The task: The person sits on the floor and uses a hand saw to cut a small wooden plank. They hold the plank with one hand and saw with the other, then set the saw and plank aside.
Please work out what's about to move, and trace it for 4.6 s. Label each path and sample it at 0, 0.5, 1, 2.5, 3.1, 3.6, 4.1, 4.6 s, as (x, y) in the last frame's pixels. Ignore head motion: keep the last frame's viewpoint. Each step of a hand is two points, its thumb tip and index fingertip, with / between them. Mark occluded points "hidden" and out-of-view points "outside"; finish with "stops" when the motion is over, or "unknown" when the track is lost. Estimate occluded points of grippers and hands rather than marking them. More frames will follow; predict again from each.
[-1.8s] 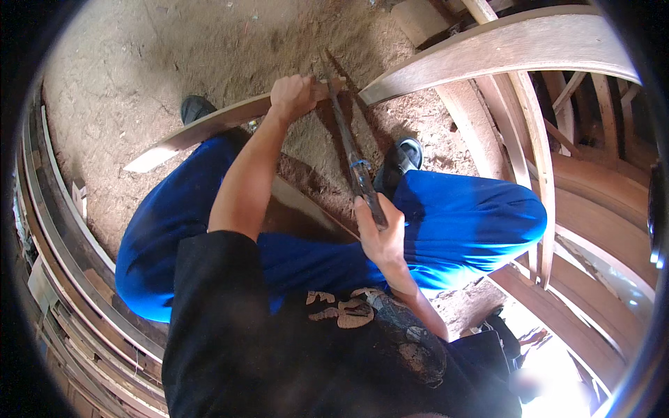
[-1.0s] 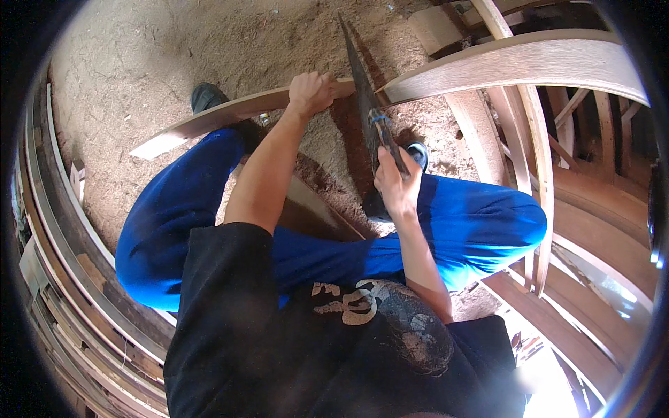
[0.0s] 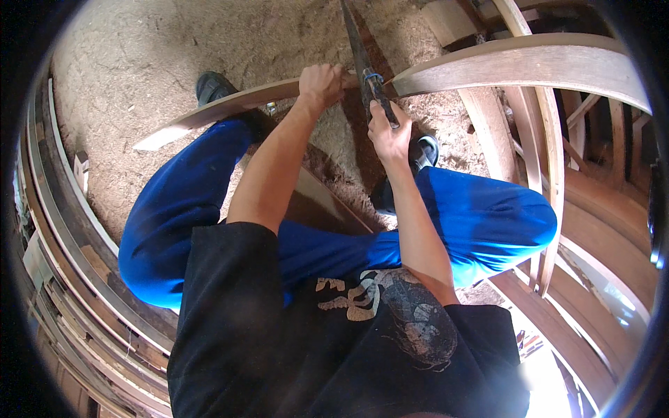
hand saw: (367, 69) (371, 86) (378, 153) (369, 76) (375, 129) (405, 136) (370, 94) (370, 88)
right hand: (372, 105)/(369, 113) (375, 123)/(374, 132) (381, 200)/(384, 213) (372, 111)/(370, 118) (377, 174)/(378, 184) (410, 183)/(405, 195) (372, 129)/(370, 137) (368, 125)/(379, 124)

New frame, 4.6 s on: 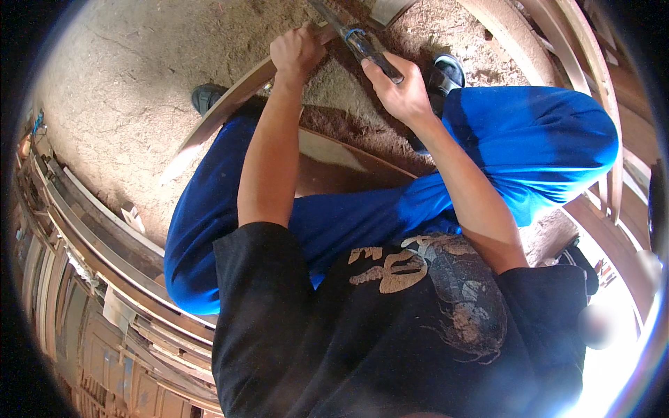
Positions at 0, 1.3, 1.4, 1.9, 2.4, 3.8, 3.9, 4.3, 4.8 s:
hand saw: (348, 29) (341, 44) (327, 36) (331, 27) (358, 48) (345, 13) (340, 22) (342, 20) (373, 74)
small curved wooden plank: (243, 91) (230, 90) (228, 94) (238, 93) stops
left hand: (317, 45)/(309, 32) (303, 39)/(288, 33) (295, 38)/(279, 36) (306, 38)/(297, 28) (313, 38)/(302, 28) (324, 35)/(314, 25) (320, 39)/(313, 26) (323, 42)/(313, 31) (317, 40)/(311, 30)
right hand: (362, 68)/(380, 62) (352, 129)/(367, 127) (342, 117)/(359, 116) (342, 76)/(354, 78) (372, 93)/(383, 99) (371, 50)/(377, 60) (365, 56)/(371, 65) (365, 56)/(371, 63) (393, 118)/(399, 123)

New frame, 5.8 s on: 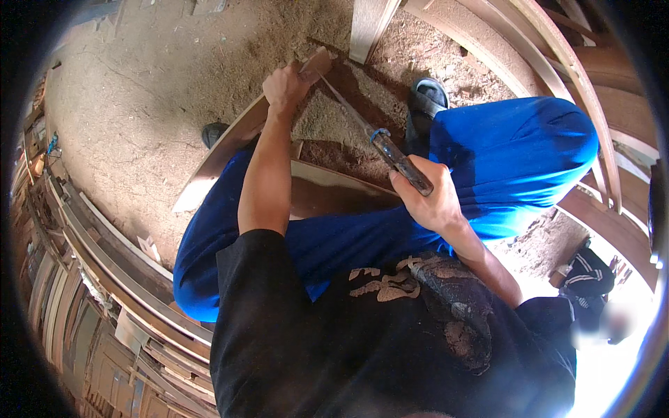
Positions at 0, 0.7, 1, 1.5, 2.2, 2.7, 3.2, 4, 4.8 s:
hand saw: (371, 130) (376, 132) (347, 91) (350, 111) (372, 123) (359, 112) (363, 119) (360, 106) (360, 102)
right hand: (395, 174)/(408, 183) (401, 175)/(406, 179) (373, 132)/(385, 138) (376, 156)/(388, 160) (394, 166)/(406, 171) (383, 155)/(391, 160) (388, 163)/(399, 170) (392, 146)/(401, 157) (396, 142)/(406, 150)

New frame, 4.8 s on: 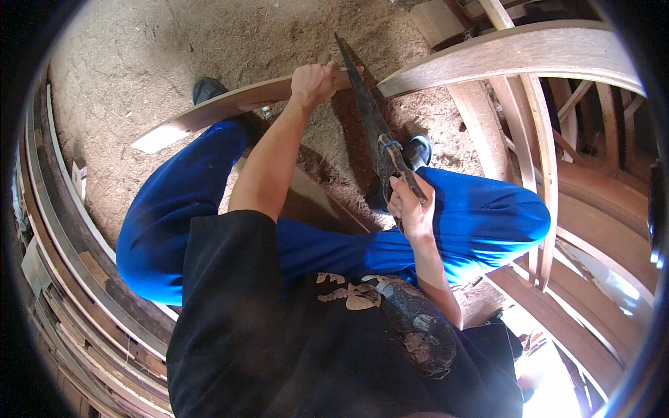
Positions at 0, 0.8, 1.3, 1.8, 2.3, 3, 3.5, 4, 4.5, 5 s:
hand saw: (379, 133) (382, 87) (361, 74) (359, 74) (364, 99) (373, 135) (375, 134) (383, 139) (385, 138) (366, 91)
right hand: (394, 180)/(398, 190) (393, 132)/(396, 139) (365, 111)/(366, 117) (362, 117)/(364, 123) (365, 146)/(368, 151) (382, 188)/(384, 194) (387, 183)/(389, 193) (419, 179)/(419, 190) (424, 179)/(426, 190) (373, 134)/(378, 141)

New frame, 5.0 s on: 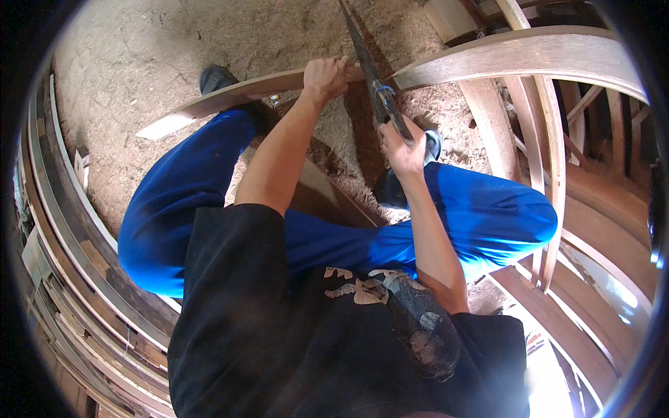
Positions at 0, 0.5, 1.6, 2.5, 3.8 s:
hand saw: (377, 84) (372, 73) (371, 72) (370, 69) (406, 96)
right hand: (383, 127)/(388, 135) (376, 116)/(379, 123) (375, 112)/(377, 118) (373, 108)/(375, 115) (405, 153)/(409, 161)

